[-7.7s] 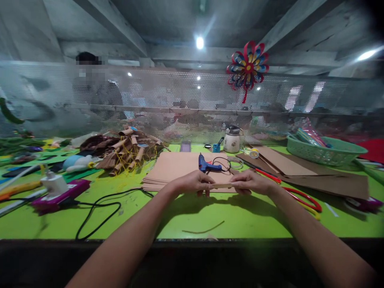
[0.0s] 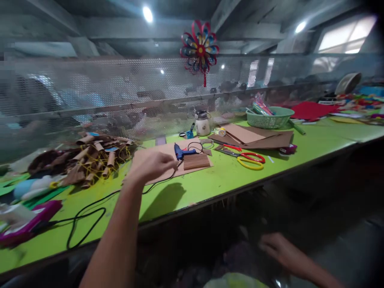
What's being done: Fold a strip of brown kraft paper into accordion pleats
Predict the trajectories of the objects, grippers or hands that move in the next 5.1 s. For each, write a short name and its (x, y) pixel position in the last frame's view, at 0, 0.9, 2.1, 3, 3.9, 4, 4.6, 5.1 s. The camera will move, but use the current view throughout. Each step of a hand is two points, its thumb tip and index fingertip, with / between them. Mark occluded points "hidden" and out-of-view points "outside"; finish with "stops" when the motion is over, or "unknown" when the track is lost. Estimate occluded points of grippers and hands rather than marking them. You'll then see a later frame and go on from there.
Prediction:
smartphone: (161, 142) (161, 142) (158, 138) (188, 134) (190, 149) stops
left hand: (180, 165)/(176, 171) (153, 140)/(152, 143) (163, 141)/(156, 141) (187, 150)/(178, 130) (180, 148)/(189, 149) stops
right hand: (261, 244)/(269, 257) (210, 152)/(208, 155) (211, 155)/(209, 159) (195, 133)/(188, 136) (196, 142)/(191, 147) (196, 143)/(191, 148) (196, 143)/(191, 149) (195, 145)/(193, 151)

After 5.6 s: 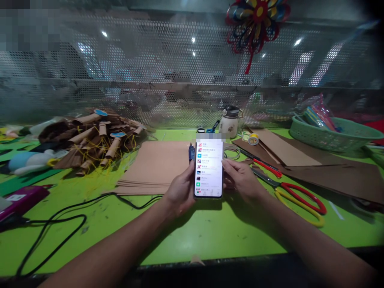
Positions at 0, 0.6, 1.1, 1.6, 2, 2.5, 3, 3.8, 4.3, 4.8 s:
smartphone: (209, 167) (204, 165) (203, 164) (206, 166) (205, 166) (202, 163) (201, 163) (201, 163) (200, 163) (198, 162)
left hand: (197, 161)/(212, 160) (195, 161)/(207, 157) (194, 161)/(207, 158) (195, 162)/(208, 160) (195, 160)/(208, 159) (192, 160)/(205, 157) (190, 159)/(204, 157) (191, 159)/(204, 155) (188, 156)/(205, 157) (186, 155)/(204, 154)
right hand: (221, 163)/(214, 168) (209, 191)/(207, 158) (207, 187)/(206, 161) (213, 170)/(211, 172) (213, 171)/(209, 171) (207, 192)/(205, 161) (203, 196)/(203, 163) (203, 192)/(202, 166) (213, 169)/(209, 161) (208, 182)/(206, 165)

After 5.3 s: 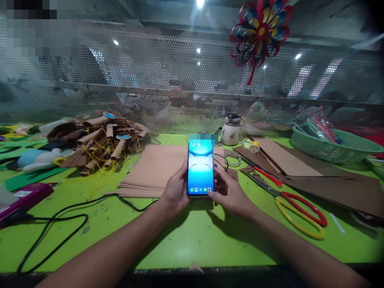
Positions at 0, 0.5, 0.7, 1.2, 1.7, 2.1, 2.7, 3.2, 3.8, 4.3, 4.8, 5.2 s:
smartphone: (200, 166) (201, 166) (201, 166) (201, 167) (208, 172) (209, 174) (205, 172) (198, 166) (195, 164) stops
left hand: (191, 161)/(206, 161) (192, 161)/(206, 160) (192, 161)/(207, 161) (191, 161)/(207, 161) (199, 166)/(207, 161) (201, 167)/(208, 162) (195, 166)/(207, 164) (188, 162)/(200, 159) (185, 159)/(198, 156) stops
right hand: (209, 194)/(208, 169) (209, 193)/(208, 169) (206, 192)/(208, 169) (207, 187)/(207, 170) (203, 177)/(204, 150) (203, 176)/(206, 151) (222, 175)/(220, 168) (216, 183)/(211, 172) (207, 194)/(204, 176) (202, 200)/(202, 178) (201, 201)/(201, 178) (205, 197)/(203, 176)

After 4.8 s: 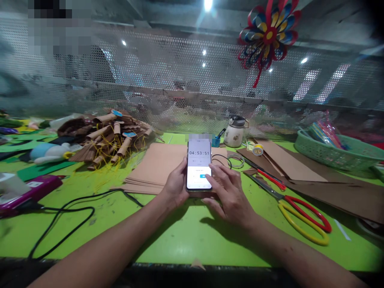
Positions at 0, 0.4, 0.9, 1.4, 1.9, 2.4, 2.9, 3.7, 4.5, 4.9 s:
smartphone: (199, 163) (199, 164) (202, 167) (207, 170) stops
left hand: (190, 158)/(203, 156) (191, 158)/(203, 157) (193, 161)/(204, 160) (197, 164)/(208, 163) stops
right hand: (205, 199)/(206, 176) (209, 196)/(208, 175) (219, 181)/(222, 164) (221, 179)/(232, 153) (221, 179)/(233, 152) (224, 178)/(236, 153) (223, 180)/(233, 155) (222, 182)/(226, 159) (218, 183)/(222, 160) (220, 180)/(224, 157)

